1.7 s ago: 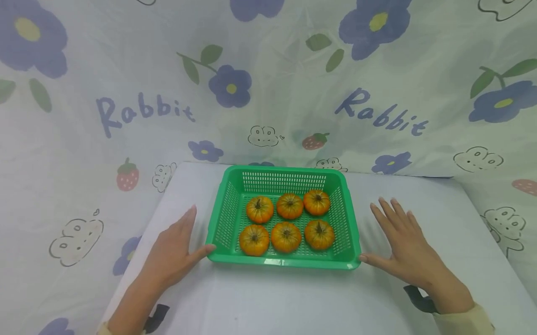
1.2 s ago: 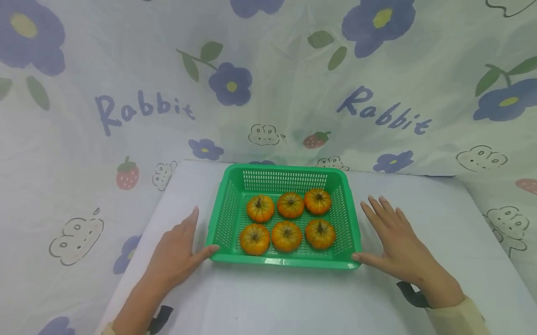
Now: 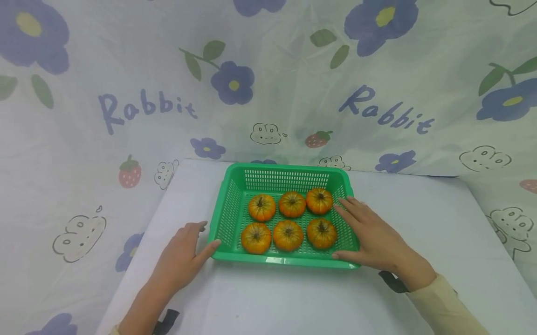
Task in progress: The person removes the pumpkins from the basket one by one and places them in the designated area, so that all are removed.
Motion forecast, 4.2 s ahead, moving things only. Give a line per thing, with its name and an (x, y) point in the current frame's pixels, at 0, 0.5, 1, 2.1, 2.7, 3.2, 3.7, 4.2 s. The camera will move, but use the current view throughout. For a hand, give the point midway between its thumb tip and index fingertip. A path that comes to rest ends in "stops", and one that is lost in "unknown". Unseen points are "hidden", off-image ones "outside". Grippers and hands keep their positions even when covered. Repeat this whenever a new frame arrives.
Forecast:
left hand: (205, 234) (206, 239) (205, 244) stops
right hand: (331, 233) (326, 235) (322, 234) (318, 238) (319, 237) (319, 238) (316, 234) (315, 229)

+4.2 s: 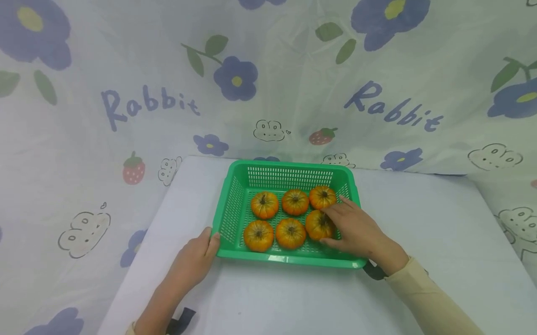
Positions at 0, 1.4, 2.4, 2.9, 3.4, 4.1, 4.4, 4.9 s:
small orange pumpkin: (321, 225) (324, 223) (337, 225) (348, 223) (361, 217) (378, 208) stops
right hand: (319, 228) (322, 226) (334, 228) (348, 225) (360, 220) (379, 212) stops

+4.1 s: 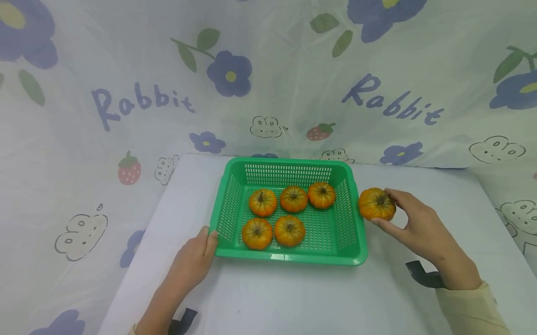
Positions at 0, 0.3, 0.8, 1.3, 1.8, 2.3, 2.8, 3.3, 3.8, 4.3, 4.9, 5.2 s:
small orange pumpkin: (377, 205) (380, 204) (379, 203) (373, 205) (369, 209) stops
right hand: (378, 208) (382, 208) (381, 206) (373, 207) (367, 210) (367, 212) (369, 213) (373, 212) (377, 202) (360, 199) (340, 195) (330, 191)

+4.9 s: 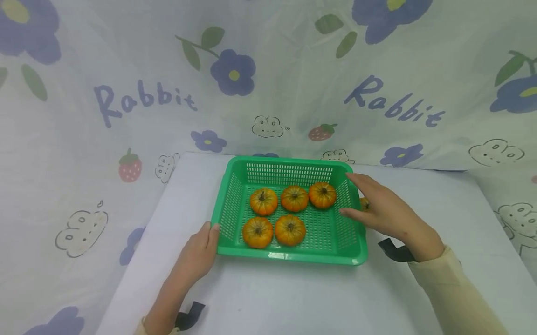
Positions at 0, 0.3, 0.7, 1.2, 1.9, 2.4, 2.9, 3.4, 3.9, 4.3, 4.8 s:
right hand: (341, 195) (331, 191) (327, 193) (323, 199) (320, 198) stops

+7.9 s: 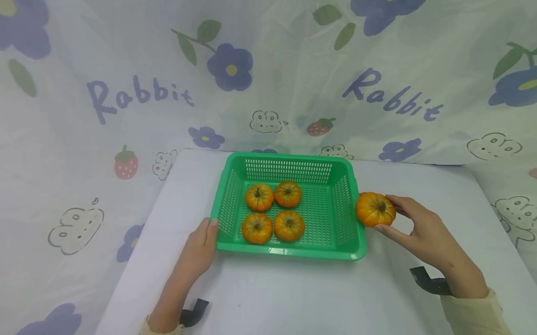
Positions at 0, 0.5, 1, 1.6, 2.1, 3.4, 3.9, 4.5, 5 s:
small orange pumpkin: (375, 210) (385, 219) (381, 227) (375, 233) (374, 233) (373, 235) (373, 235) (373, 235) hidden
right hand: (379, 215) (389, 223) (382, 231) (375, 236) (375, 237) (379, 224) (350, 206) (295, 182) (282, 189)

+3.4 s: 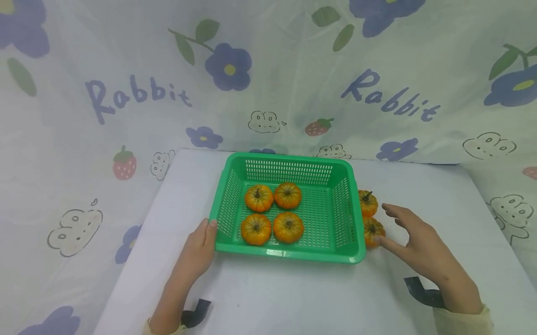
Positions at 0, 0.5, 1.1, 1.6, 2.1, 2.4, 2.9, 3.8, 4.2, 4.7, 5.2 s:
right hand: (376, 224) (347, 207) (293, 182) (280, 189) (284, 195) (284, 195) unknown

